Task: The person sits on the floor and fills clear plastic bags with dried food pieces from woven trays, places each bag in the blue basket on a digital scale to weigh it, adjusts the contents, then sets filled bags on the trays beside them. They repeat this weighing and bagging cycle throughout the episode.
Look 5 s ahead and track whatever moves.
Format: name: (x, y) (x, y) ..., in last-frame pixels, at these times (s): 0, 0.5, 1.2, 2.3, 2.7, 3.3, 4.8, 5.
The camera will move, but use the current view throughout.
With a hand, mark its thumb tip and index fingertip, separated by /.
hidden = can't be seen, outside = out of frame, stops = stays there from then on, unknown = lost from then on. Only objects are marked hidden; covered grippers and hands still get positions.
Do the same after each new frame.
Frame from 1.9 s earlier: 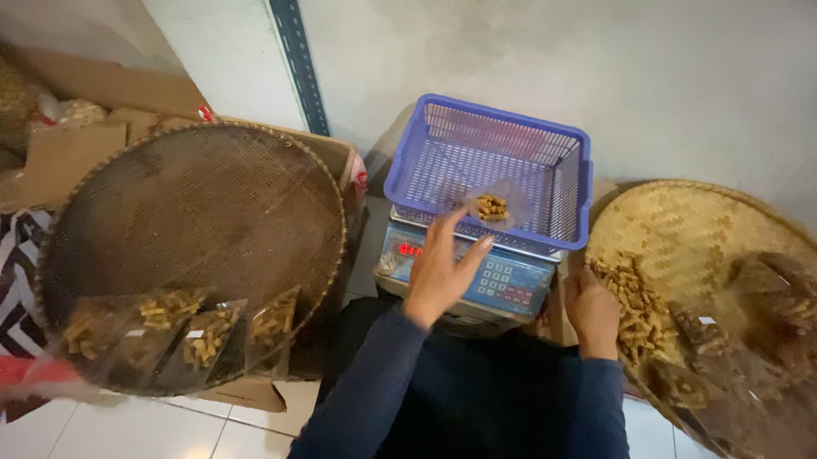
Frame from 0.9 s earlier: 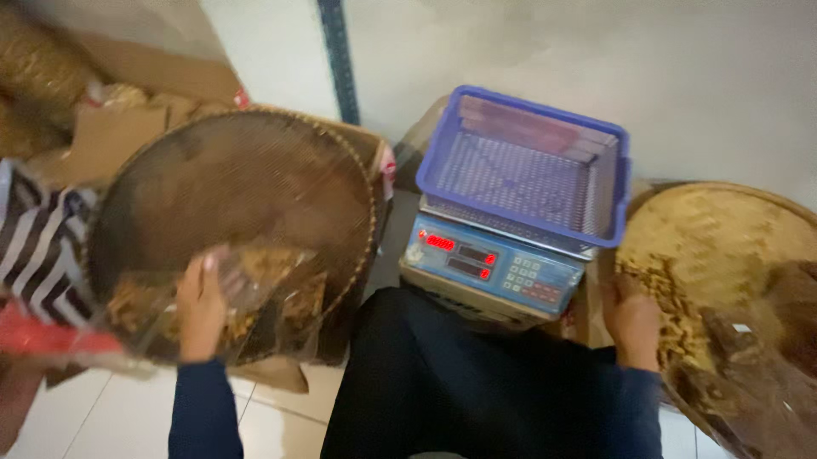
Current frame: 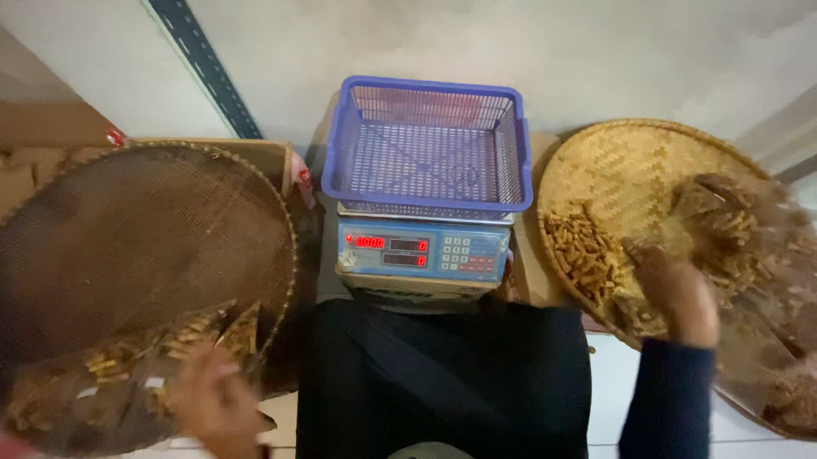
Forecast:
clear bag of dried sticks: (647, 259) (661, 267) (664, 228) (443, 290) (453, 299) (436, 296) (420, 311) (421, 312)
left hand: (223, 366)/(229, 363) (387, 322)/(386, 312) (389, 325)/(388, 317) (426, 295)/(433, 282) (438, 303)/(436, 287) (405, 297)/(421, 284) (382, 296)/(413, 284) (386, 302)/(413, 288)
right hand: (644, 270)/(643, 255) (692, 268)/(693, 259) (706, 196)/(706, 201) (512, 315)/(525, 299) (494, 347)/(494, 288) (500, 328)/(490, 312) (547, 311)/(539, 300) (491, 334)/(479, 317)

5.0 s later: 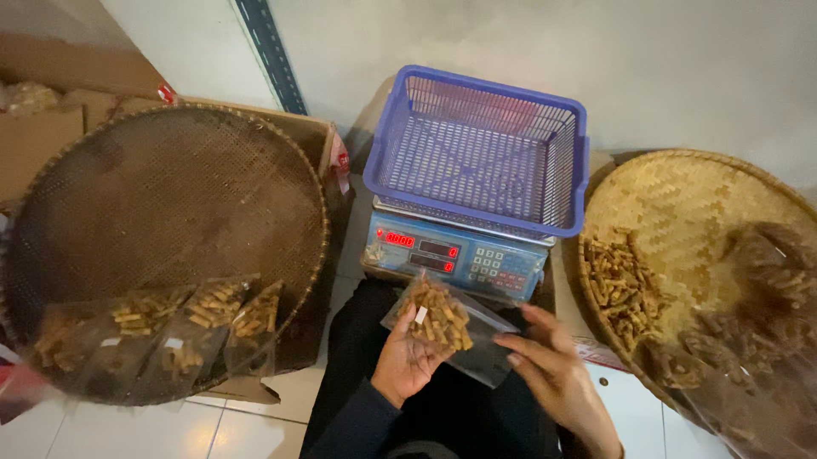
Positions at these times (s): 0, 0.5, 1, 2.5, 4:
clear bag of dried sticks: (443, 321) (465, 321) (477, 181) (479, 188) (479, 188)
left hand: (409, 306)/(439, 295) (395, 319)/(464, 345) (426, 331)/(457, 338) (355, 244)/(367, 241) (436, 238)/(470, 245)
right hand: (516, 362)/(506, 342) (513, 304)/(501, 279) (493, 161)/(490, 151) (580, 235)/(587, 225) (513, 167)/(524, 172)

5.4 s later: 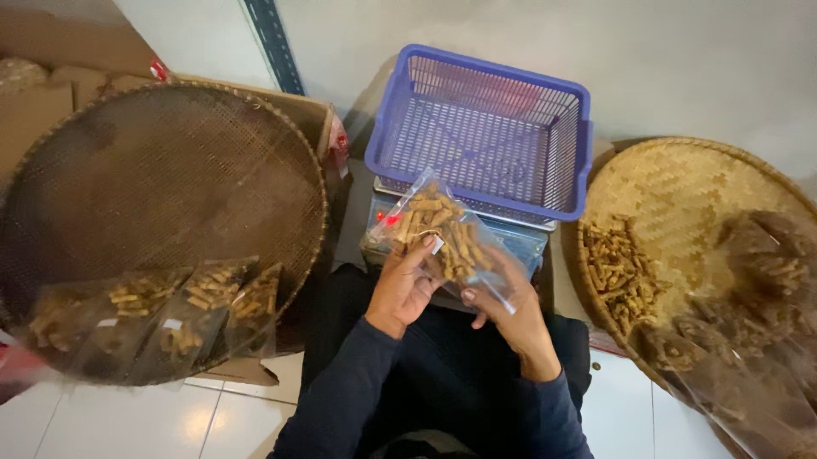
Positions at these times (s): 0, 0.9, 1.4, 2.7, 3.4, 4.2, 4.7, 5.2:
clear bag of dried sticks: (440, 236) (459, 215) (487, 165) (489, 177) (490, 172) (256, 208) (266, 271) (278, 258)
left hand: (430, 241)/(432, 222) (437, 211)/(447, 200) (480, 144)/(468, 143) (326, 238)/(323, 230) (482, 184)/(500, 166) (224, 227)/(234, 215) (249, 326)/(245, 315) (416, 326)/(423, 308)
right hand: (471, 294)/(485, 249) (509, 246)/(510, 239) (498, 158)/(504, 175) (641, 276)/(645, 288) (550, 239)/(562, 224) (558, 245)/(560, 242) (559, 252)/(563, 247) (672, 254)/(678, 248)

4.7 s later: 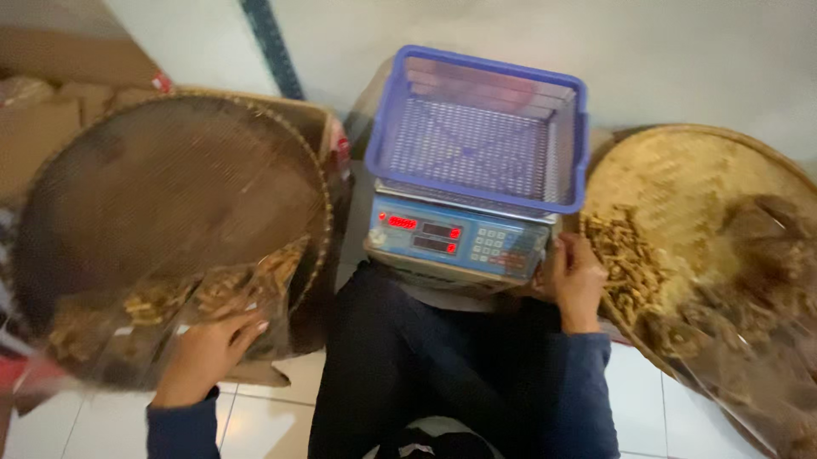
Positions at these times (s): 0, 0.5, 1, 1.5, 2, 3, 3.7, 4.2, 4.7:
clear bag of dried sticks: (274, 274) (286, 259) stops
clear bag of dried sticks: (763, 240) (763, 240) (783, 221) (764, 214) (759, 214) (595, 135) (477, 169) stops
left hand: (260, 328)/(256, 318) (421, 322)/(427, 304) (467, 297)/(466, 287) (461, 288)/(460, 280) (459, 287)/(458, 278) (458, 288)/(456, 280) (457, 295)/(454, 287) (461, 298)/(459, 288) (467, 264)/(469, 252)
right hand: (560, 245)/(564, 240) (673, 242)/(679, 236) (789, 224)/(814, 245) (773, 215)/(814, 227) (764, 210)/(797, 215) (696, 83)/(704, 95) (505, 153)/(533, 126) (570, 241)/(580, 226) (602, 284)/(604, 285)

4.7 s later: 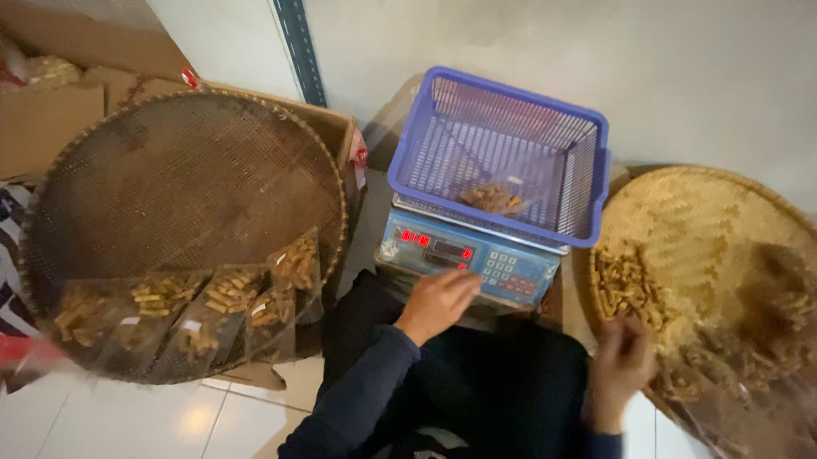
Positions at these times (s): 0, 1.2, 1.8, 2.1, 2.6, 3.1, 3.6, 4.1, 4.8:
clear bag of dried sticks: (495, 196) (229, 257) stops
clear bag of dried sticks: hidden hidden outside (808, 282) (781, 269) (783, 243) (571, 152) (500, 196) (504, 198)
left hand: (479, 287)/(482, 275) (198, 265)/(203, 263) (210, 288)/(171, 269) (353, 288)/(348, 279) (412, 264)/(412, 252) (412, 269)/(409, 258) (402, 276)/(397, 265) (393, 272)/(388, 262) (387, 268)/(388, 255)
right hand: (611, 320)/(613, 321) (554, 328)/(558, 323) (777, 310)/(778, 312) outside (811, 278)/(806, 278) outside (665, 126)/(656, 105) (534, 214)/(530, 203) (568, 221)/(564, 199)

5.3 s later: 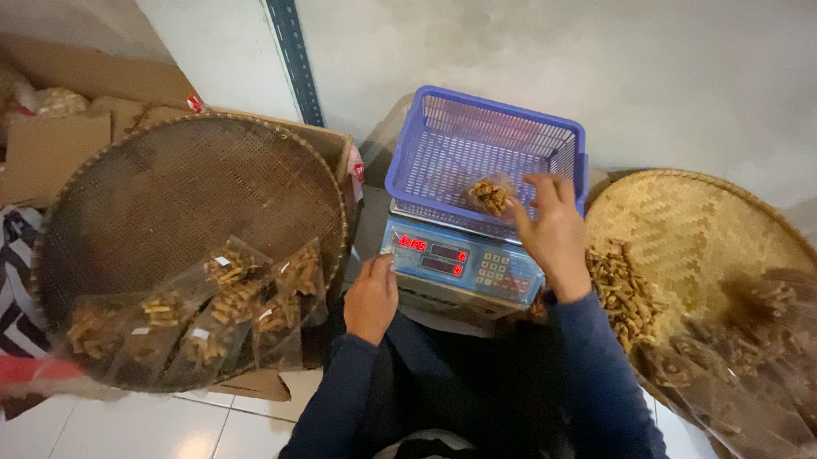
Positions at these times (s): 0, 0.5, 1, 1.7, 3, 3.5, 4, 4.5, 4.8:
clear bag of dried sticks: (493, 195) (486, 202) (464, 261) (455, 281) (475, 317) (501, 193) (493, 201) stops
left hand: (391, 270)/(391, 257) (438, 233)/(476, 238) (441, 247)/(449, 246) (418, 263)/(436, 251) (450, 285)/(483, 286) (410, 295)/(439, 302) (423, 308)/(438, 307) (430, 313)/(440, 310) (434, 314)/(443, 312)
right hand: (509, 201)/(525, 178) (540, 200)/(540, 194) (517, 300)/(530, 291) (494, 307)/(492, 281) (549, 345)/(540, 324) (540, 171)/(545, 167) (522, 208)/(516, 201) (573, 231)/(561, 214) (656, 260)/(658, 238)

